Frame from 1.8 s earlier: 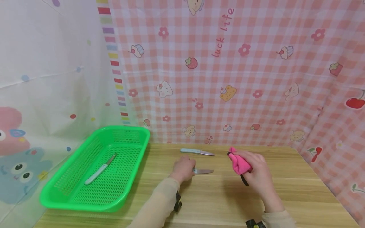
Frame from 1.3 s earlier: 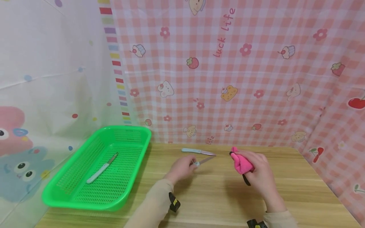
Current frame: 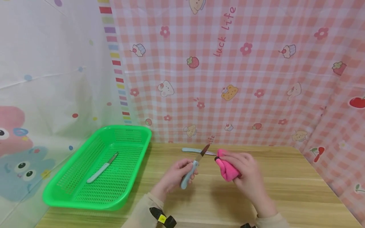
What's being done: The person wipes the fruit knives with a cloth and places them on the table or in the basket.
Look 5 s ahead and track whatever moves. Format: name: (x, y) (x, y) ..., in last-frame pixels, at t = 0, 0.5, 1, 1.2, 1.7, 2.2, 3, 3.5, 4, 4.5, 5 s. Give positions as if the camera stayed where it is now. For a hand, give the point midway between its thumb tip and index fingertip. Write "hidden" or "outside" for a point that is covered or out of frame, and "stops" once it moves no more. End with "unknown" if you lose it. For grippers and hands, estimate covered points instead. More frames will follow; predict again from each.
fruit knife with light blue handle: (195, 166) (194, 174) (194, 176) (194, 176) (195, 176) (193, 175) (191, 172) (192, 174) stops
pink cloth with black trim: (228, 167) (216, 173) (215, 174) (215, 174) (223, 169) (228, 167) (221, 170) (215, 174) (215, 174) (221, 171) (227, 168)
left hand: (195, 162) (194, 170) (193, 171) (194, 171) (195, 173) (192, 172) (190, 169) (192, 170) stops
right hand: (222, 161) (203, 170) (199, 172) (200, 171) (211, 166) (219, 163) (210, 166) (202, 172) (200, 172) (210, 168) (215, 165)

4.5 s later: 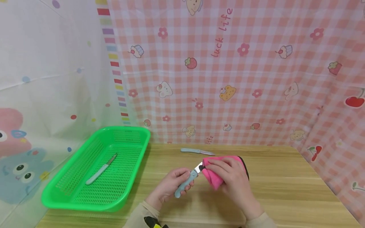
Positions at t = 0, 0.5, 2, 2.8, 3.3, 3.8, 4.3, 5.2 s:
fruit knife with light blue handle: (193, 175) (193, 175) (190, 172) (192, 175) (193, 175) (191, 175) (187, 171) (185, 166)
pink cloth with black trim: (220, 170) (225, 168) (219, 171) (214, 175) (219, 171) (228, 167) (230, 166) (230, 165)
left hand: (192, 172) (192, 172) (189, 168) (192, 172) (192, 172) (191, 171) (187, 168) (185, 164)
right hand: (208, 168) (213, 165) (206, 167) (198, 173) (207, 169) (216, 164) (222, 161) (222, 160)

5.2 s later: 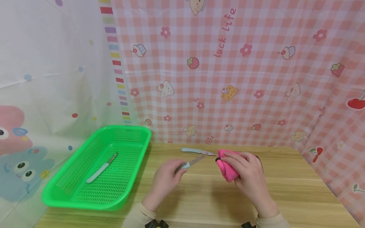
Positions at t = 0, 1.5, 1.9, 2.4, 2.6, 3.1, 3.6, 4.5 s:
fruit knife with light blue handle: (186, 166) (194, 171) (193, 170) (192, 169) (192, 169) (191, 167) (191, 167) (196, 171)
pink cloth with black trim: (232, 165) (219, 175) (222, 172) (229, 168) (231, 168) (235, 167) (229, 168) (219, 175)
left hand: (186, 164) (193, 167) (192, 166) (191, 165) (191, 165) (190, 165) (190, 164) (194, 167)
right hand: (224, 161) (204, 174) (207, 171) (216, 166) (219, 165) (223, 163) (215, 166) (202, 173)

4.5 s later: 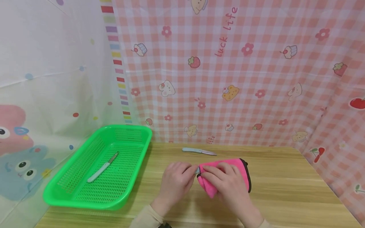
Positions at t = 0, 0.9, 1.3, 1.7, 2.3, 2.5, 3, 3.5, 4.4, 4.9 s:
fruit knife with light blue handle: (197, 171) (194, 169) (193, 168) (191, 167) (191, 166) (193, 168) (196, 171) (196, 171) (194, 169) (193, 168)
pink cloth with black trim: (220, 175) (230, 170) (233, 169) (235, 168) (231, 169) (225, 172) (219, 176) (219, 176) (231, 170) (235, 168)
right hand: (203, 173) (215, 166) (219, 165) (223, 164) (219, 166) (211, 169) (202, 173) (202, 173) (218, 167) (224, 164)

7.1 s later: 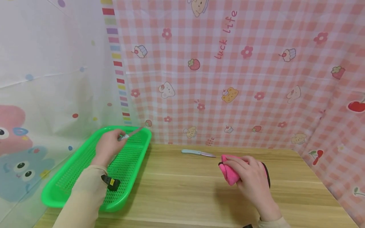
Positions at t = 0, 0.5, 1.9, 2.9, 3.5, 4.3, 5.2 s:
fruit knife with light blue handle: (125, 137) (120, 146) (121, 163) (117, 166) stops
left hand: (128, 136) (122, 145) (122, 161) (127, 151) (137, 136) (179, 146) (196, 151)

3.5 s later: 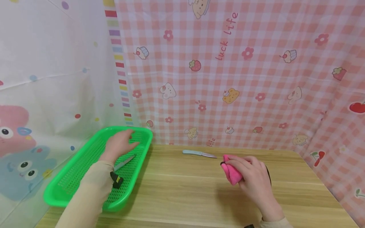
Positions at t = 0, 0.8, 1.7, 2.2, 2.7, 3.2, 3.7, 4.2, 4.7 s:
fruit knife with light blue handle: (200, 153) (200, 153) (200, 153) (200, 153) (201, 153) (201, 159) (200, 164) (198, 169) (198, 162)
left hand: (138, 136) (180, 147) (197, 152) (199, 153) (199, 157) (198, 162) (195, 163) (194, 166) (196, 162)

